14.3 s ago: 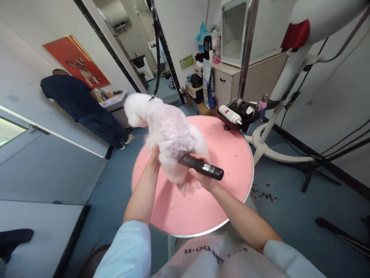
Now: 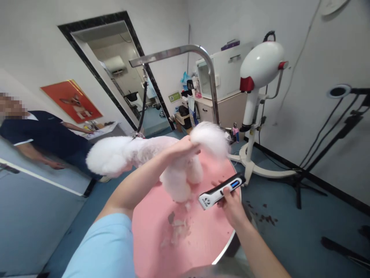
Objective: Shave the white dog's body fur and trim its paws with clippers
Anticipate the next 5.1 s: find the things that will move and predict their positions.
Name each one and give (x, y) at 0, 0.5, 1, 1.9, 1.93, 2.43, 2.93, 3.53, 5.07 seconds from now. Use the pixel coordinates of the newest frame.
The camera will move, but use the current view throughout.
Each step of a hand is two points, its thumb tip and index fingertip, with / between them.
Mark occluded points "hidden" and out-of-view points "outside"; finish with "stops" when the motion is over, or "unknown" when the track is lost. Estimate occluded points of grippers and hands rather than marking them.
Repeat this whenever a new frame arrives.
black and white hair clippers: (222, 191) (203, 202) (187, 186) (191, 181) (191, 180) (201, 174) (197, 167) (191, 190) (203, 157)
left hand: (199, 145)/(197, 147) (182, 132)/(181, 136) (182, 134)/(179, 138) (177, 134)/(178, 139) (177, 134)/(179, 140) (174, 134)/(182, 139) (178, 134)/(183, 137) (179, 133)/(186, 136) unknown
right hand: (225, 185)/(220, 182) (203, 203)/(196, 192) (186, 174)/(183, 174) (188, 170)/(187, 170) (188, 169)/(186, 169) (198, 163)/(196, 169) (190, 159)/(187, 161) (190, 178)/(188, 183) (188, 159)/(203, 151)

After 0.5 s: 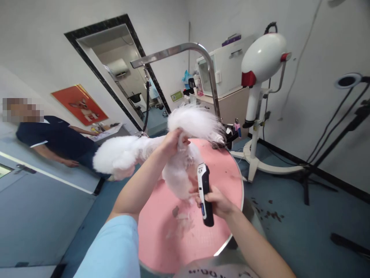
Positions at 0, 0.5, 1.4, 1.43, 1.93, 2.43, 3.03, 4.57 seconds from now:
black and white hair clippers: (205, 195) (190, 181) (194, 176) (193, 175) (204, 169) (199, 162) (194, 184) (204, 152)
left hand: (184, 129)/(183, 133) (184, 130)/(181, 135) (179, 131)/(180, 136) (179, 131)/(180, 136) (176, 131)/(184, 135) (180, 131)/(184, 133) (181, 130)/(187, 132) unknown
right hand: (205, 196)/(198, 186) (188, 170)/(186, 169) (191, 165)/(189, 165) (190, 164)/(189, 164) (200, 158)/(198, 164) (192, 154)/(190, 156) (192, 173)/(191, 178) (190, 154)/(204, 147)

